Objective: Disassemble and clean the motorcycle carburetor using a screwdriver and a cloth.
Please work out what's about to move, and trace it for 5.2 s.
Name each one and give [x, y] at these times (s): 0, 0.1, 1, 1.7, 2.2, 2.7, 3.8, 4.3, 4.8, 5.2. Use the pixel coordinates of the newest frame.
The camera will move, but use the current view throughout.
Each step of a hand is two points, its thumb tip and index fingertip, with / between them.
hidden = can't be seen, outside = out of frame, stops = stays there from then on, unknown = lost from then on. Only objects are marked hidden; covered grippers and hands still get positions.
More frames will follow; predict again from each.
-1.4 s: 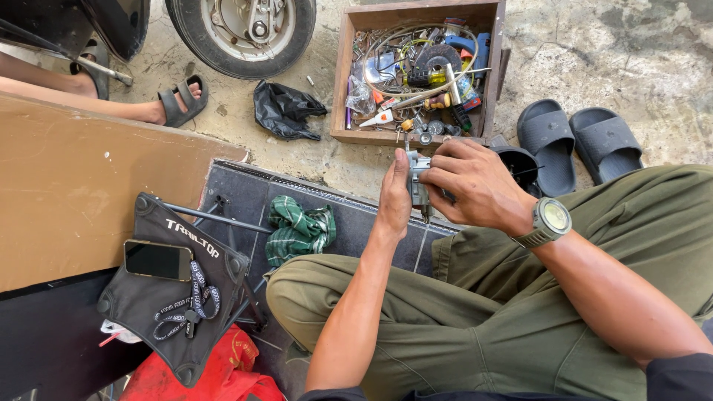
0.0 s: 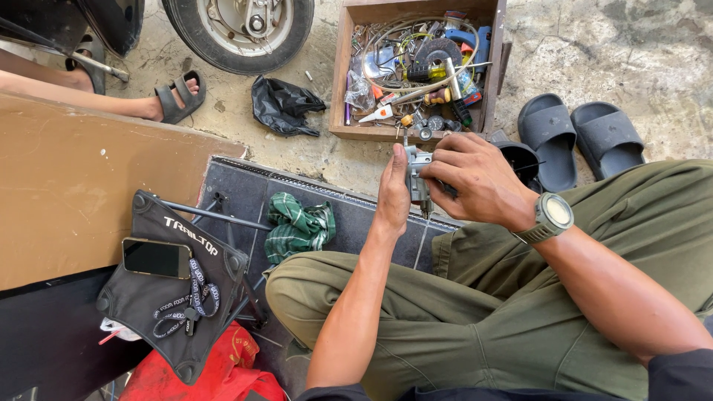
left hand: [398, 143]/[428, 150] [398, 141]/[429, 148] [395, 147]/[424, 152] [396, 146]/[427, 153] [397, 148]/[428, 153] [402, 148]/[433, 154] [402, 144]/[435, 153] [407, 149]/[439, 158] stops

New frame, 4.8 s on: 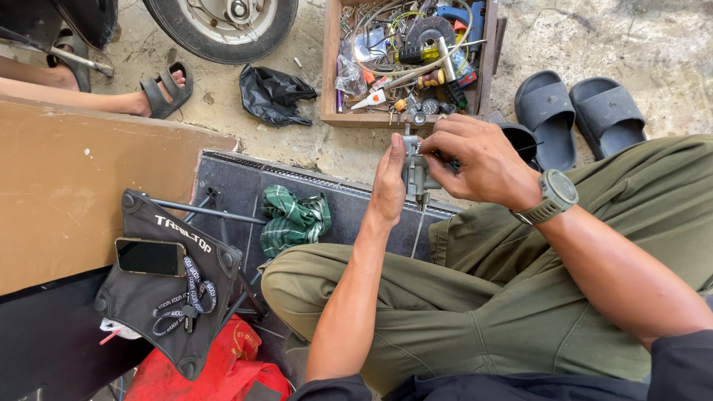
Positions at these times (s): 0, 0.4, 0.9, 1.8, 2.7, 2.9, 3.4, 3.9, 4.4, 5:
grey metal carburetor body: [414, 168] [414, 168] [414, 166] [413, 166] [413, 166] [426, 159] [434, 158] [422, 158] stops
thin black-handled pick tool: [449, 165] [445, 169] [445, 167] [443, 170] [448, 168] [456, 149] [468, 141] [461, 154] [459, 164] [456, 165]
left hand: [396, 134]/[433, 142] [396, 137]/[430, 145] [398, 136]/[433, 145] [397, 136]/[430, 144] [389, 137]/[425, 138] [411, 144]/[430, 134] [424, 175]/[424, 129] [405, 147]/[422, 125] [397, 142]/[420, 129] [396, 141]/[417, 129]
right hand: [427, 154]/[425, 156] [424, 159]/[427, 163] [426, 152]/[429, 159] [424, 155]/[427, 163] [428, 158]/[424, 161] [435, 139]/[429, 139] [443, 126]/[438, 126] [437, 147]/[431, 149] [438, 157]/[437, 160] [434, 159]/[434, 162]

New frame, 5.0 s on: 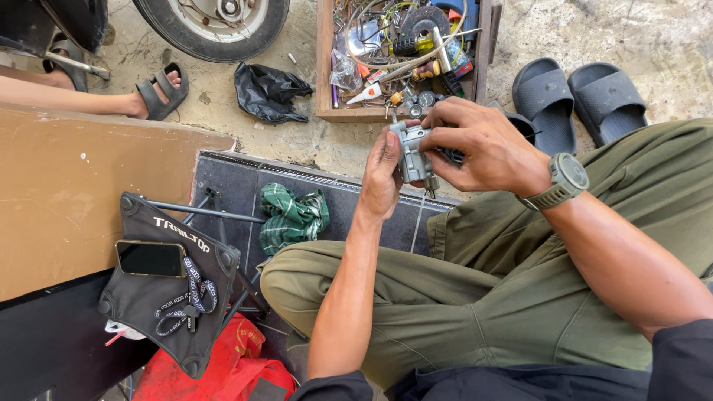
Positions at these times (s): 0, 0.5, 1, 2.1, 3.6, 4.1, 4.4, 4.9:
left hand: [389, 133]/[411, 120] [388, 135]/[412, 121] [410, 168]/[411, 119] [396, 131]/[405, 125] [403, 132]/[397, 130] stops

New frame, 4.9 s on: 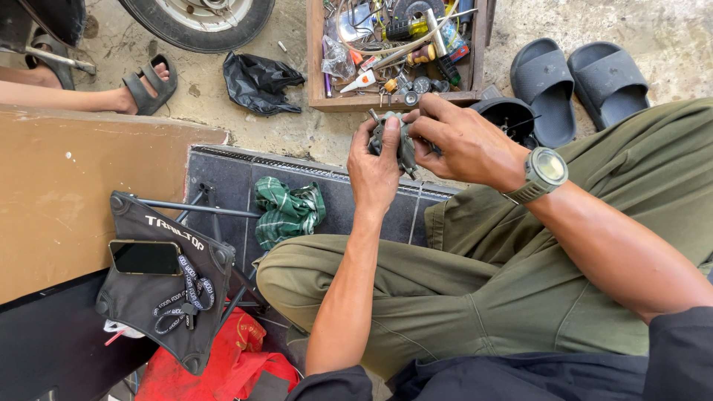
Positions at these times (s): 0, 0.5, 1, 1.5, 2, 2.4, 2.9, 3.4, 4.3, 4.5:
grey metal carburetor body: [394, 140] [394, 140] [391, 142] [380, 138] [380, 138] [381, 138] [381, 138] [379, 137] [377, 148] [376, 153]
thin black-handled pick tool: [432, 147] [454, 134] [450, 138] [438, 146] [443, 132] [442, 135] [430, 147] [441, 139] [462, 124] [462, 124]
left hand: [391, 122]/[385, 120] [358, 122]/[389, 117] [363, 123]/[382, 113] [351, 126]/[367, 114] [354, 129]/[366, 120] [361, 128]/[370, 114] [363, 128]/[370, 114] [363, 129]/[365, 116] [337, 139]/[366, 119] [325, 137]/[366, 120]
right hand: [417, 140]/[416, 140] [425, 131]/[418, 131] [419, 136]/[414, 133] [410, 141]/[407, 139] [425, 121]/[429, 123] [418, 122]/[421, 122] [404, 137]/[405, 137] [414, 125]/[416, 126] [429, 108]/[430, 106] [431, 108]/[429, 105]

